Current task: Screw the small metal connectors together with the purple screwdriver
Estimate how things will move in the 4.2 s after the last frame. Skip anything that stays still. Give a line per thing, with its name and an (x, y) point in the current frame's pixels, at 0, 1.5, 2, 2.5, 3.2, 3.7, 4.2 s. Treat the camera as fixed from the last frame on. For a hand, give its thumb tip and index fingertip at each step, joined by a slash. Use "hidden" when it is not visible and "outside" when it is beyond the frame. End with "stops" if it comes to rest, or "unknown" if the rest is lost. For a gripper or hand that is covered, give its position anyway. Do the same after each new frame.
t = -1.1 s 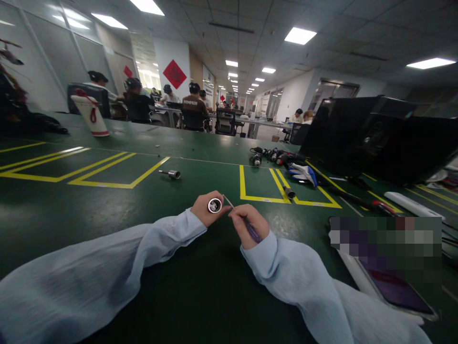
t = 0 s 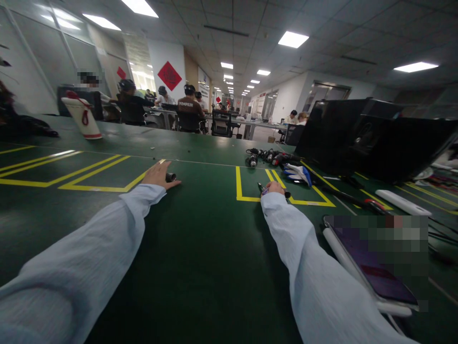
purple screwdriver: (263, 190) (240, 228) (239, 228) (234, 224) (237, 225) (237, 227) (237, 222)
small metal connector: (169, 177) (211, 223) (210, 218) (207, 217) stops
left hand: (180, 181)/(170, 163) (222, 228)/(217, 229) (219, 223)/(213, 224) stops
right hand: (265, 184)/(266, 178) (227, 216)/(227, 234) (224, 217)/(224, 232) (225, 215)/(226, 228) (223, 218)/(226, 232) (222, 221)/(218, 224) (224, 222)/(229, 221)

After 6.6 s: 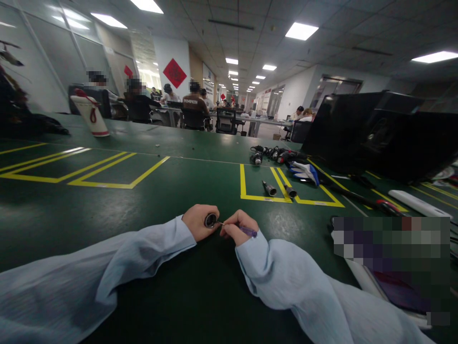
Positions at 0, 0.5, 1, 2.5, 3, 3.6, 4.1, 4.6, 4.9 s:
small metal connector: (210, 220) (209, 218) (208, 219) (208, 221) (208, 221) (208, 220) (205, 216) (202, 211) (200, 209)
left hand: (219, 224)/(213, 225) (218, 223)/(213, 224) (219, 223)/(214, 224) (219, 227)/(215, 226) (222, 228)/(215, 225) (223, 227)/(215, 226) (222, 224)/(214, 221) (220, 217)/(213, 215) (217, 212)/(213, 213)

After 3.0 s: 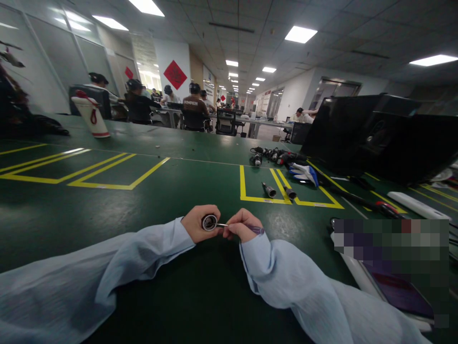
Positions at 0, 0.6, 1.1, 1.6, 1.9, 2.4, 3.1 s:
purple screwdriver: (243, 227) (240, 223) (242, 234) (247, 235) (246, 233) (241, 228) (240, 205)
small metal connector: (209, 223) (208, 222) (206, 218) (202, 212) (201, 211) (207, 217) (230, 198)
left hand: (222, 230)/(215, 226) (223, 228)/(215, 228) (222, 225)/(214, 222) (220, 218)/(213, 216) (217, 214)/(213, 214) (213, 205)/(215, 218) (217, 208)/(219, 191)
right hand: (229, 227)/(231, 227) (231, 224)/(233, 224) (227, 229)/(227, 231) (232, 227)/(231, 228) (231, 225)/(231, 225) (226, 221)/(224, 222) (233, 204)/(233, 203)

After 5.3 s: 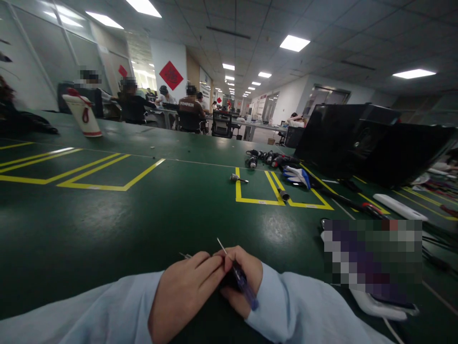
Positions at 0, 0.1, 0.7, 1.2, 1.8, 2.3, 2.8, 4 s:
purple screwdriver: hidden (240, 274) (247, 262) (254, 252) (259, 254) (258, 256) (261, 257) (255, 257)
small metal connector: (203, 263) (199, 259) (204, 253) (210, 260) (208, 249) (210, 247) (210, 245) (220, 261)
left hand: (218, 277)/(228, 269) (219, 281)/(228, 273) (209, 290)/(224, 284) (211, 260)/(220, 254) (213, 274)/(220, 274) (208, 254)/(215, 241) (209, 256)/(215, 239) (219, 274)/(225, 258)

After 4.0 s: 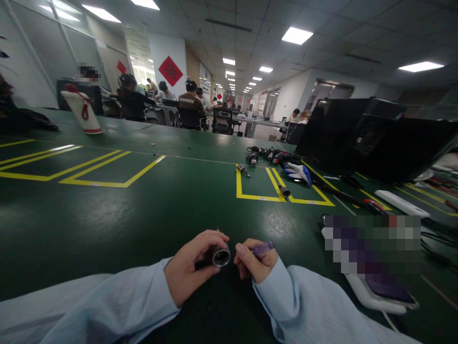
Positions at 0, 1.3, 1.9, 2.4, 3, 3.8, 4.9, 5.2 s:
purple screwdriver: (255, 251) (266, 237) (249, 274) (244, 286) (244, 292) (242, 291) (246, 260) (247, 260)
small metal connector: (220, 254) (215, 237) (215, 241) (213, 242) (214, 242) (213, 244) (205, 278) (205, 277)
left hand: (219, 268)/(225, 253) (216, 247)/(218, 231) (219, 249)/(218, 239) (218, 246)/(216, 240) (219, 246)/(216, 239) (217, 248)/(215, 241) (211, 291)/(210, 283) (212, 288)/(210, 284)
right hand: (237, 243)/(236, 264) (255, 229)/(247, 244) (229, 266)/(223, 274) (224, 275)/(221, 278) (222, 279)/(220, 281) (222, 278)/(220, 280) (227, 254)/(228, 283) (227, 255)/(226, 284)

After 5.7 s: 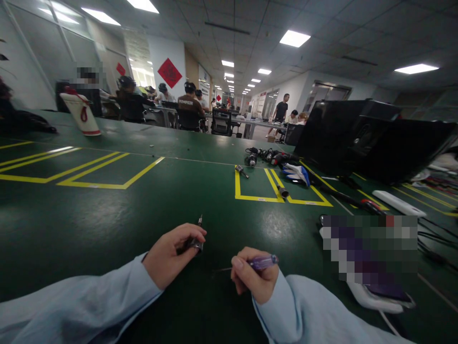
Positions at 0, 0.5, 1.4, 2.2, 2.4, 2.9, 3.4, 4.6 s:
purple screwdriver: (254, 264) (250, 263) (242, 263) (242, 266) (246, 260) (258, 247) (237, 233) (228, 240)
small metal connector: (196, 240) (197, 243) (203, 239) (204, 240) (205, 240) (211, 226) (211, 215) (209, 215)
left hand: (199, 246)/(204, 244) (199, 249)/(210, 247) (200, 267)/(208, 268) (205, 257)/(210, 260) (206, 254)/(213, 252) (210, 230)/(214, 218) (214, 220)/(214, 206) (213, 217)/(209, 209)
right hand: (234, 255)/(234, 277) (227, 257)/(227, 278) (223, 258)/(222, 275) (223, 264)/(216, 276) (228, 256)/(222, 266) (244, 240)/(236, 250) (225, 228)/(220, 235) (219, 234)/(212, 239)

